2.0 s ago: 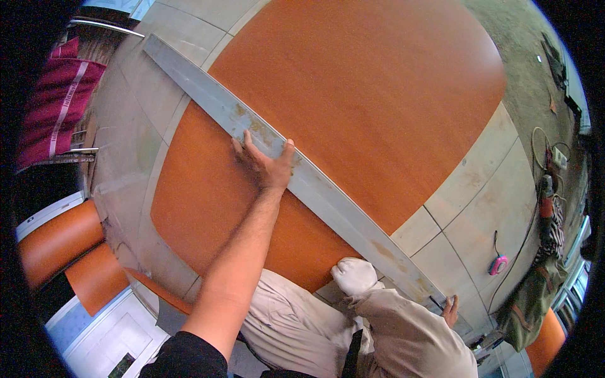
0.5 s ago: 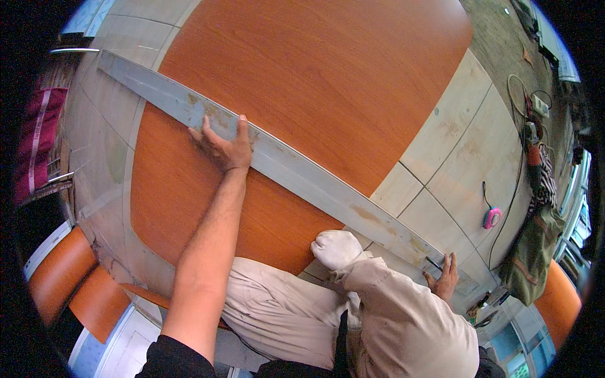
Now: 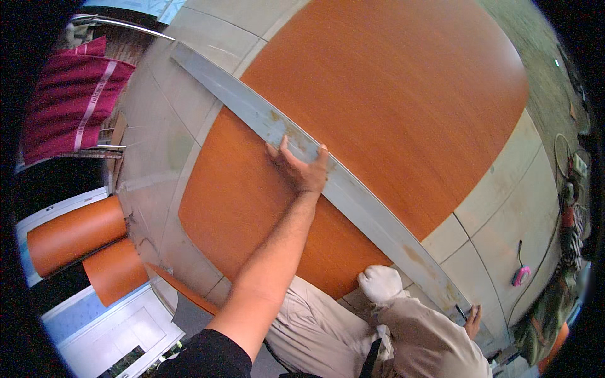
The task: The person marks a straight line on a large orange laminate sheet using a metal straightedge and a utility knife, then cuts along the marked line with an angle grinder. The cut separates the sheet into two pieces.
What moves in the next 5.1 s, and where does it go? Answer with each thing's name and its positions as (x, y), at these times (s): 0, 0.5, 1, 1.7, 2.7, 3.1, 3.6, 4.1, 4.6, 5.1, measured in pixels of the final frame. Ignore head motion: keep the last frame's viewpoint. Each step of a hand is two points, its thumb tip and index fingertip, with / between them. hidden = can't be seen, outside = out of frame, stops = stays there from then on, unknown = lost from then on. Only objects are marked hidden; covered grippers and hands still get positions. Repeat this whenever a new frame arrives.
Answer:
long metal straightedge: (331, 177) (332, 178) (337, 186) (302, 135) stops
slim black utility knife: (462, 313) (463, 314) (460, 314) (409, 133) (264, 68) (336, 128) (431, 242) (441, 257) (300, 92) (281, 79)
left hand: (325, 147)/(279, 135) (318, 144)/(283, 133) (308, 141)/(281, 131) (341, 192)/(296, 133) (343, 196)/(303, 136) (343, 193)/(301, 133) (338, 192)/(294, 130) (336, 192)/(293, 130) (341, 195)/(297, 134) (340, 193)/(298, 133)
right hand: (455, 323)/(475, 304) (452, 324)/(475, 305) (450, 324)/(474, 307) (384, 132)/(383, 130) (245, 77)/(255, 76) (312, 130)/(311, 126) (418, 241)/(414, 231) (432, 254)/(430, 246) (279, 103)/(288, 102) (263, 93)/(267, 92)

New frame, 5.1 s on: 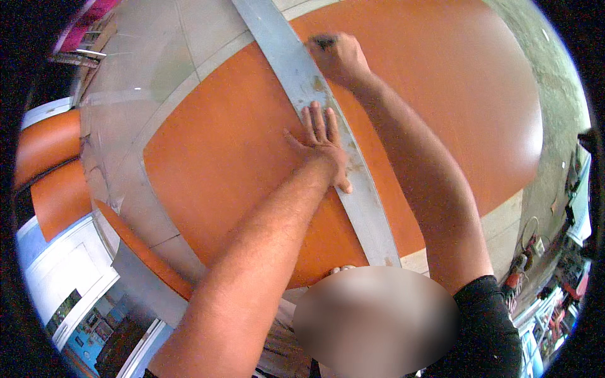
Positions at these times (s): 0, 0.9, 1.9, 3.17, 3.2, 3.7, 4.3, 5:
long metal straightedge: (327, 118) (339, 151) (528, 284) (549, 257) (550, 256) (541, 246) (543, 290) (530, 280)
slim black utility knife: (321, 43) (411, 284) (468, 340) (478, 299) stops
large orange wood-grain laminate sheet: (369, 104) (369, 104) (369, 104) (348, 101) (347, 104) (346, 98) (349, 95) (325, 102)
left hand: (345, 188)/(326, 111) (349, 174)/(306, 127) (387, 232)/(349, 187) (353, 241)/(324, 247) (341, 242)/(313, 249) (316, 229)/(297, 243) (324, 223)/(293, 233) (387, 253)/(370, 248)
right hand: (311, 52)/(313, 52) (381, 290)/(404, 278) (443, 329)/(468, 332) (484, 292)/(501, 290) (484, 289)/(502, 287) (483, 277)/(499, 276) (487, 289)/(493, 282) (505, 269)/(507, 267)

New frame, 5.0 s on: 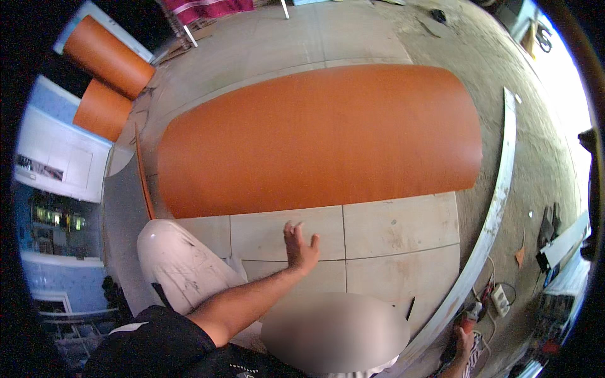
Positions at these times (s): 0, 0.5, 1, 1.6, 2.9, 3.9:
large orange wood-grain laminate sheet: (321, 138) (321, 138) (321, 138) (321, 138) (321, 138) (325, 151)
red and black angle grinder: (468, 321) (505, 348) (416, 216) (360, 201) (343, 198) (291, 201)
left hand: (316, 236)/(302, 223) (413, 287)/(414, 282) (437, 262)/(429, 271) (382, 222)/(389, 256) (355, 242)/(351, 242) (168, 182)/(168, 189)
right hand: (458, 327)/(462, 327) (485, 340)/(486, 339) (444, 231)/(443, 234) (425, 209)/(404, 206) (372, 210)/(385, 207) (333, 229)/(347, 223)

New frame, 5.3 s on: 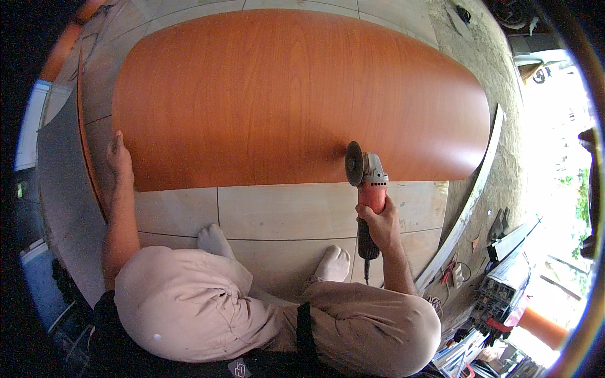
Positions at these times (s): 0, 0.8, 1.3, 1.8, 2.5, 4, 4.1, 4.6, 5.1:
large orange wood-grain laminate sheet: (302, 99) (303, 99) (302, 98) (303, 97) (302, 97) (319, 94) stops
red and black angle grinder: (371, 198) (369, 199) (368, 201) (367, 205) (366, 208) (526, 282) (541, 271) (551, 246) (529, 210)
left hand: (117, 131)/(119, 136) (118, 127)/(116, 142) (118, 125)/(118, 142) (118, 123)/(117, 139) (116, 124)/(115, 141) (400, 313)/(398, 300) (417, 319)/(418, 302) (501, 287)/(496, 288) (380, 276)/(372, 272)
right hand: (360, 207)/(367, 202) (359, 208)/(366, 203) (359, 210)/(365, 206) (358, 214)/(364, 209) (357, 217)/(362, 212) (531, 274)/(522, 272) (548, 263)/(541, 259) (563, 236)/(563, 233) (537, 202)/(527, 203)

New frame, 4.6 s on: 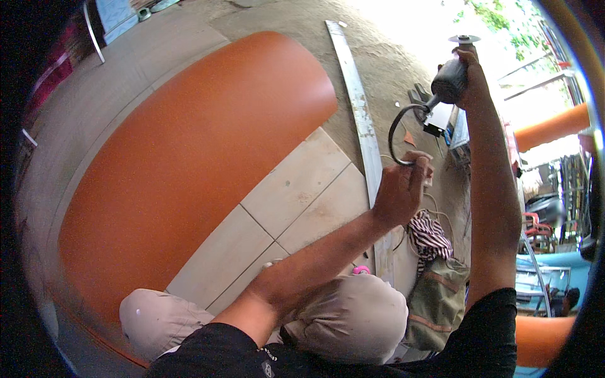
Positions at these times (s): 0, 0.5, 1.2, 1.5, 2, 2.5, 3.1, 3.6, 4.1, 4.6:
large orange wood-grain laminate sheet: (194, 151) (194, 151) (194, 151) (171, 177) (172, 177) (162, 180) stops
red and black angle grinder: (457, 71) (403, 69) (317, 141) (312, 166) (315, 175) (287, 204) (258, 217) stops
left hand: (428, 164)/(428, 167) (332, 249)/(326, 250) (138, 320)/(152, 322) (119, 328)/(135, 335) (111, 317)/(119, 323) (101, 320)/(99, 322) (97, 319)/(98, 323) unknown
right hand: (456, 50)/(455, 47) (401, 55)/(396, 67) (318, 142)/(315, 151) (315, 168)/(313, 175) (318, 178)/(314, 183) (287, 218)/(288, 207) (257, 232)/(261, 222) (254, 231)/(259, 221) stops

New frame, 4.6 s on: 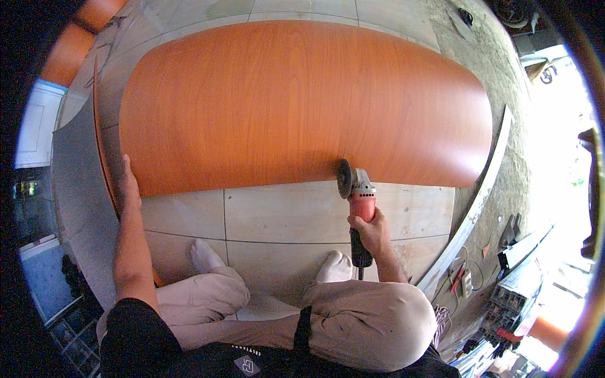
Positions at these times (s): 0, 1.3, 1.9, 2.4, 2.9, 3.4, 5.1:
red and black angle grinder: (361, 209) (369, 194) (369, 188) (371, 179) (375, 168) (376, 164) (376, 140)
left hand: (125, 155)/(118, 155) (131, 157)/(127, 154) (134, 157)/(131, 159) (137, 127)/(125, 136) (210, 70)/(201, 51) (212, 57)/(199, 49) (258, 45)/(243, 35)
right hand: (351, 218)/(359, 214) (358, 204)/(367, 199) (358, 198)/(368, 194) (360, 188)/(368, 185) (365, 178)/(371, 177) (365, 175)/(373, 173) (366, 148)/(374, 149)

